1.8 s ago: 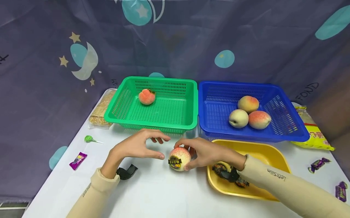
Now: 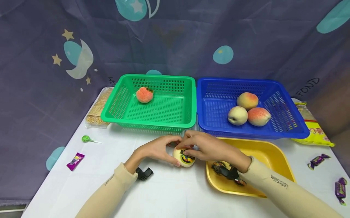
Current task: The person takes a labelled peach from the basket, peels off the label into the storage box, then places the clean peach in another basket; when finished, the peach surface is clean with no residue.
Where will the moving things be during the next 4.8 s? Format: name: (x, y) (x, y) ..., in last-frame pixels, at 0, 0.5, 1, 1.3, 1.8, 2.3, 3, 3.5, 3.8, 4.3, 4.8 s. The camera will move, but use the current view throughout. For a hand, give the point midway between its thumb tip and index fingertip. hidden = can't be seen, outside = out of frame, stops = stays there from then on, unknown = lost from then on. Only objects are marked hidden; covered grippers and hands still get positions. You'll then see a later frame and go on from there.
pale yellow peach with pink blush: (184, 156) (184, 155) (184, 156) (183, 155) (184, 155) (184, 154) (184, 154) (185, 155) (186, 156) (203, 141) (236, 96)
black and gold sticker label: (188, 157) (188, 157) (196, 140) (208, 133) (232, 149) (248, 165) (251, 165) stops
left hand: (188, 157) (187, 156) (187, 155) (186, 155) (186, 155) (186, 155) (186, 154) (186, 154) (187, 155) (200, 137) (224, 94)
right hand: (185, 153) (190, 154) (202, 136) (215, 128) (240, 147) (257, 166) (255, 170) (255, 165) (263, 149) (287, 119) (292, 116)

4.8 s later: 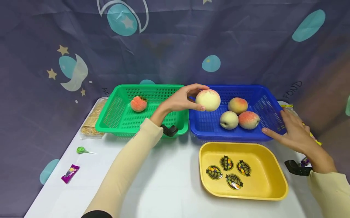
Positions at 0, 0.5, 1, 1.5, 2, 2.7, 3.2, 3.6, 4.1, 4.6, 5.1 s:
pale yellow peach with pink blush: (208, 101) (221, 92) (220, 103) (218, 108) (203, 105) stops
left hand: (213, 99) (226, 90) (226, 102) (225, 104) (228, 100) (159, 108) (123, 111) (115, 113) (115, 116) stops
right hand: (279, 118) (280, 119) (279, 118) (279, 118) (279, 119) (273, 111) (234, 104) (203, 100) (165, 92) (151, 94) (147, 98)

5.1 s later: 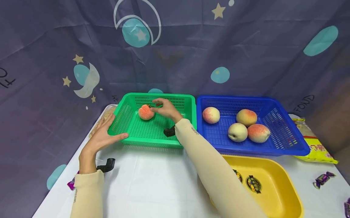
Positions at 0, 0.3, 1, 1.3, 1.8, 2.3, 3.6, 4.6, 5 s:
red and yellow peach: (147, 112) (146, 112) (146, 115) (146, 115) (148, 117) (147, 114) (180, 160) (183, 172) (185, 172)
black and gold sticker label: (151, 107) (152, 107) (149, 114) (145, 116) (146, 118) (143, 114) (181, 163) (183, 171) (186, 172)
right hand: (156, 105) (153, 107) (151, 114) (150, 114) (150, 114) (147, 112) (182, 159) (190, 169) (189, 167)

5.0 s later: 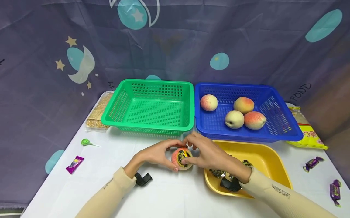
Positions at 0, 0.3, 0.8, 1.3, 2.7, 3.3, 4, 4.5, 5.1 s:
red and yellow peach: (182, 159) (182, 161) (182, 161) (179, 159) (179, 158) (179, 158) (179, 158) (179, 159) (186, 144)
black and gold sticker label: (183, 158) (185, 162) (185, 163) (189, 154) (216, 156) stops
left hand: (187, 160) (185, 162) (185, 163) (184, 161) (183, 160) (184, 159) (184, 159) (184, 160) (191, 144)
right hand: (186, 154) (186, 153) (189, 156) (196, 150) (225, 161) (221, 164) (225, 159) (246, 140) (286, 121)

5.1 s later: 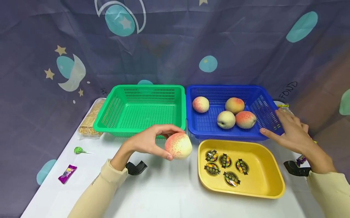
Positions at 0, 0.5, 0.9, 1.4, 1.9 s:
red and yellow peach: (178, 146) (203, 110) (217, 96) (219, 97) (218, 104)
left hand: (183, 146) (209, 109) (223, 95) (226, 95) (226, 103)

